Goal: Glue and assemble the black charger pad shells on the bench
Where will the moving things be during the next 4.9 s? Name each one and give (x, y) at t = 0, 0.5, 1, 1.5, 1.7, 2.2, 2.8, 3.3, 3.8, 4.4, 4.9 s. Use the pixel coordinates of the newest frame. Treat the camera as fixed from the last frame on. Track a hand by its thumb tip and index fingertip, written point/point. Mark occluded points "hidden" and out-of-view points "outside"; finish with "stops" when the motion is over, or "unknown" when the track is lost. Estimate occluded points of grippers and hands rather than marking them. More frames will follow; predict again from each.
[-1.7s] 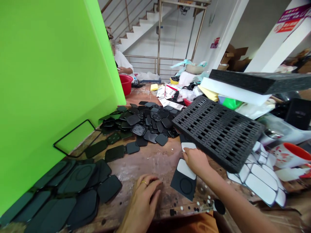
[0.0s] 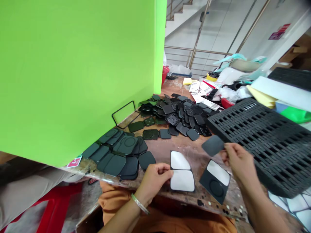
black cover sheet with embossed ring: (213, 145) (192, 153) (198, 159) (225, 152) (220, 157) (206, 158) (186, 150) (161, 139) (146, 132) (168, 154) (181, 155)
double sheet with two white pads: (182, 172) (199, 184) (199, 184) (199, 175) (194, 168) (196, 169) (197, 162) stops
black hinged charger shell: hidden hidden hidden hidden hidden hidden hidden (193, 129) (176, 127) (175, 164) (215, 172)
left hand: (177, 172)/(175, 175) (187, 162)/(191, 159) (193, 160)/(196, 162) (192, 194)/(198, 178) (188, 188)/(194, 171) (186, 177)/(189, 165) (194, 179)/(190, 159) (175, 160)/(171, 151) (163, 150)/(158, 143) (169, 175)/(173, 159) (181, 175)/(184, 160)
right hand: (223, 144)/(222, 148) (202, 169)/(196, 161) (205, 159)/(203, 165) (234, 156)/(229, 156) (227, 160)/(224, 161) (210, 159)/(208, 161) (193, 154)/(193, 151) (188, 131)/(188, 129) (184, 129)/(182, 131) (185, 178)/(178, 159) (203, 141)/(209, 141)

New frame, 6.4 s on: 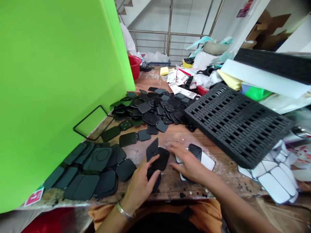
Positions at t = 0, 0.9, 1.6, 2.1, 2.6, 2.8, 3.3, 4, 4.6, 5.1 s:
black cover sheet with embossed ring: (152, 150) (149, 157) (165, 163) (164, 157) (165, 159) (163, 158) (158, 157) (158, 158) (167, 157) (165, 155)
double sheet with two white pads: (181, 167) (181, 167) (186, 165) (204, 154) (220, 170) (222, 166) stops
black ringed sheet with one white pad: (207, 163) (207, 163) (207, 163) (207, 163) (207, 163) (207, 163) (207, 163) (207, 163) (199, 161) (209, 148)
black hinged charger shell: (158, 168) (154, 168) (147, 165) stops
black hinged charger shell: (194, 155) (191, 171) (167, 171) (167, 168) (165, 170) (164, 171) (164, 168) stops
black hinged charger shell: hidden hidden hidden hidden hidden (161, 126) (162, 133) (178, 169) stops
left hand: (157, 171)/(158, 156) (155, 172)/(154, 156) (167, 182)/(169, 161) (167, 177)/(168, 159) (165, 176)/(165, 156) (162, 176)/(163, 156) (160, 176)/(159, 157) (159, 177)/(160, 157) (167, 177)/(168, 158) (165, 177)/(166, 160)
right hand: (175, 163)/(170, 149) (195, 152)/(194, 153) (192, 163)/(192, 151) (206, 155)/(205, 150) (209, 154)/(208, 150) (168, 135)/(166, 132) (162, 136)/(164, 134) (181, 173)/(180, 168) (206, 172)/(204, 155) unknown

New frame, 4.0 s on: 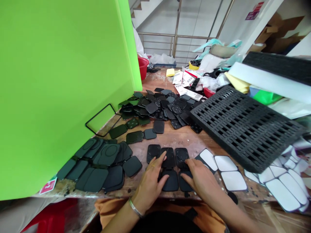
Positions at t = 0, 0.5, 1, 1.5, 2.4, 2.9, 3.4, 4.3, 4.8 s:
black cover sheet with embossed ring: (164, 156) (173, 155) (171, 153) (155, 155) (142, 151) (183, 159) (206, 164) (203, 161) (213, 171)
black ringed sheet with one white pad: (206, 161) (204, 162) (214, 155) stops
black hinged charger shell: (184, 168) (184, 159) stops
black hinged charger shell: (159, 126) (159, 126) (159, 126) (158, 126) (163, 117) (201, 169) (201, 168) (198, 160) (198, 160)
white glue bottle: outside outside outside outside outside outside outside outside (277, 166)
left hand: (165, 174)/(166, 155) (172, 175)/(174, 157) (171, 174)/(172, 158) (158, 175)/(158, 160) (153, 170)/(151, 157) (182, 177)/(186, 157) (197, 184)/(204, 161) (197, 176)/(206, 160) (202, 184)/(212, 167)
right hand: (186, 173)/(185, 168) (211, 173)/(209, 156) unknown

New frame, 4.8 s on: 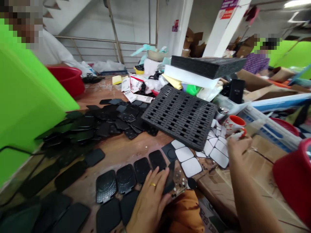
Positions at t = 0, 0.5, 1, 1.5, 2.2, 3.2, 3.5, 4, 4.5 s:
black cover sheet with embossed ring: (170, 175) (175, 179) (174, 179) (175, 179) (173, 179) (161, 195) (161, 195) (161, 194) (143, 200)
white glue bottle: (212, 142) (190, 144) (168, 146) (165, 147) (170, 150) (153, 151) (151, 152) (145, 160) (143, 153)
left hand: (165, 194)/(168, 172) (169, 201)/(171, 176) (164, 196)/(171, 175) (166, 195)/(171, 176) (165, 196)/(170, 175) (150, 215)/(157, 189) (147, 216)/(155, 191) (148, 216)/(154, 190) (137, 228)/(138, 197)

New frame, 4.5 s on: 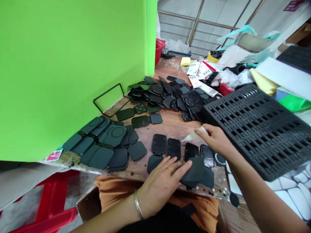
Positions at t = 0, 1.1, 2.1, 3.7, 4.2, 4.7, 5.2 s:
black cover sheet with embossed ring: (193, 170) (188, 170) (175, 163) hidden hidden (175, 139) (205, 143)
white glue bottle: (195, 135) (188, 136) (166, 138) outside outside stops
silver magnet ring: hidden hidden hidden hidden hidden (267, 90) (214, 149)
left hand: (179, 183)/(192, 164) (172, 184)/(185, 164) (162, 179)/(171, 158) unknown
right hand: (197, 130)/(202, 137) (186, 132)/(189, 134) (165, 134)/(174, 138) outside (253, 96)/(246, 95) (269, 91)/(261, 94) (213, 144)/(211, 146)

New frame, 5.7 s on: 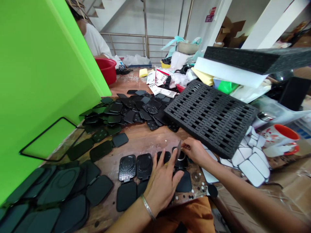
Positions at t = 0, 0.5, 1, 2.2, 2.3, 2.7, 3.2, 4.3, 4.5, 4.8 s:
black cover sheet with embossed ring: (178, 153) (160, 154) (155, 154) (156, 152) (157, 152) (210, 207) (209, 197) (153, 160) (151, 162) (148, 166)
silver magnet ring: (181, 155) (177, 157) (177, 157) (177, 157) (177, 157) (170, 139) (182, 156) stops
left hand: (180, 172)/(178, 150) (164, 176)/(165, 161) (160, 176)/(161, 163) (163, 175)/(162, 161) (164, 176)/(163, 163) (200, 228)/(206, 197) outside/(206, 192) (157, 185)/(157, 165) unknown
right hand: (183, 148)/(182, 150) (190, 197)/(177, 177) (195, 201)/(183, 186) (191, 199)/(190, 200) (184, 180)/(185, 182) (173, 142)/(175, 144) (188, 161)/(189, 164) (195, 90)/(193, 91) (193, 90)/(193, 90) (194, 86)/(194, 86)

